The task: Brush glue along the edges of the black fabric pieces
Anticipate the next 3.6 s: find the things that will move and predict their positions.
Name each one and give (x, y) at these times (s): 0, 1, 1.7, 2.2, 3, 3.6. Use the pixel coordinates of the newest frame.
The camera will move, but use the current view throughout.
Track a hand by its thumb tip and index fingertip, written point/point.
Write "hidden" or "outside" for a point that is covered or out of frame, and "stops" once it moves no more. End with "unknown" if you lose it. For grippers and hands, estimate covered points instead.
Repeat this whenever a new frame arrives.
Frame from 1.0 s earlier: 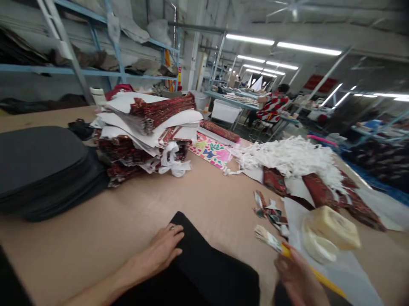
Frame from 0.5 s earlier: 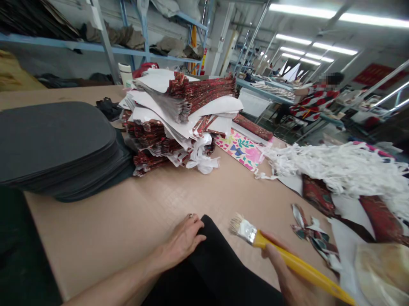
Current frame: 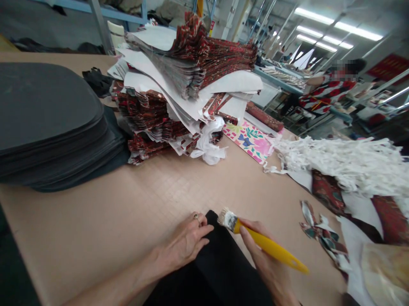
yellow-handled glue brush: (259, 241) outside outside outside outside outside
stack of black fabric pieces: (214, 274) (214, 274) (214, 274) (214, 274) (214, 274) (213, 292)
left hand: (205, 242)/(214, 235) (207, 240)/(216, 233) (223, 252)/(232, 246) (225, 255)/(232, 252) (227, 228)/(229, 233) (237, 248)/(240, 255)
right hand: (240, 229)/(238, 223) (274, 285)/(266, 277) outside outside outside outside/(281, 289)

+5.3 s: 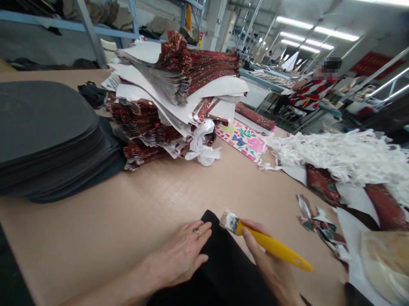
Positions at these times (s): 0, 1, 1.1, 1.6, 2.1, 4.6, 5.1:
yellow-handled glue brush: (262, 241) (297, 295) (277, 269) outside outside hidden (260, 238)
left hand: (204, 260)/(213, 232) (210, 247)/(218, 233) (212, 246)/(221, 232) (211, 239)/(219, 228) (213, 232)/(219, 228) (229, 290)/(244, 287) (207, 257)/(216, 229)
right hand: (244, 229)/(240, 223) (267, 272)/(260, 261) (257, 260)/(250, 251) outside/(300, 297) outside unknown

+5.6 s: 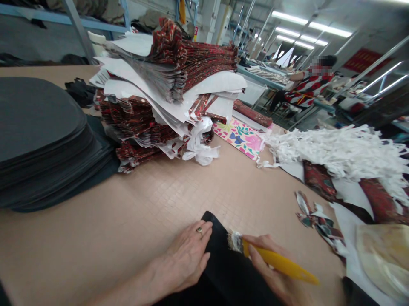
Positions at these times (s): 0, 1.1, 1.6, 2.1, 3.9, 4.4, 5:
yellow-handled glue brush: (270, 258) outside outside outside outside outside (318, 289)
stack of black fabric pieces: (220, 276) (220, 276) (220, 276) (220, 276) (229, 294) (221, 290) (221, 290)
left hand: (205, 255)/(214, 230) (217, 227)/(223, 225) (222, 221)/(224, 226) (220, 222)/(219, 224) outside outside (213, 266)/(219, 239)
right hand: (246, 244)/(239, 238) (307, 298)/(292, 284) outside outside outside unknown

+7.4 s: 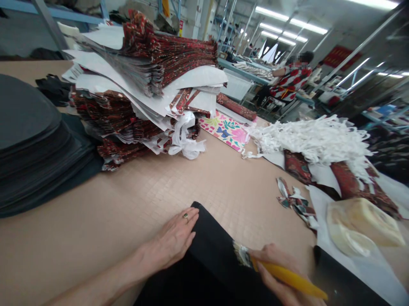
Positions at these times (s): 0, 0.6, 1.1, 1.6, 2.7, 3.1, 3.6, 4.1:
yellow-handled glue brush: (278, 271) (291, 262) outside (343, 292) (211, 198) (305, 203) (364, 301) outside
left hand: (192, 232)/(199, 215) (224, 254)/(233, 251) (225, 252)/(245, 249) (225, 248)/(243, 249) (187, 246)/(200, 236) (200, 219)/(205, 213) (209, 212)/(210, 213) (212, 213)/(209, 216)
right hand: (256, 260)/(249, 259) (276, 249)/(273, 256) (351, 286)/(346, 296) (323, 277)/(317, 281) (201, 195)/(202, 203) (278, 189)/(274, 185) (335, 277)/(320, 265) (373, 300)/(351, 276)

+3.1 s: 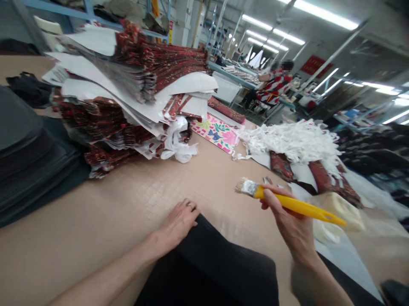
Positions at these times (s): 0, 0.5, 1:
yellow-handled glue brush: (288, 202) (335, 283) (371, 305)
left hand: (194, 223)/(199, 216) (203, 215)/(204, 216) (206, 216)/(203, 219)
right hand: (264, 191)/(261, 187) (313, 265)/(301, 256) (342, 282)/(326, 263)

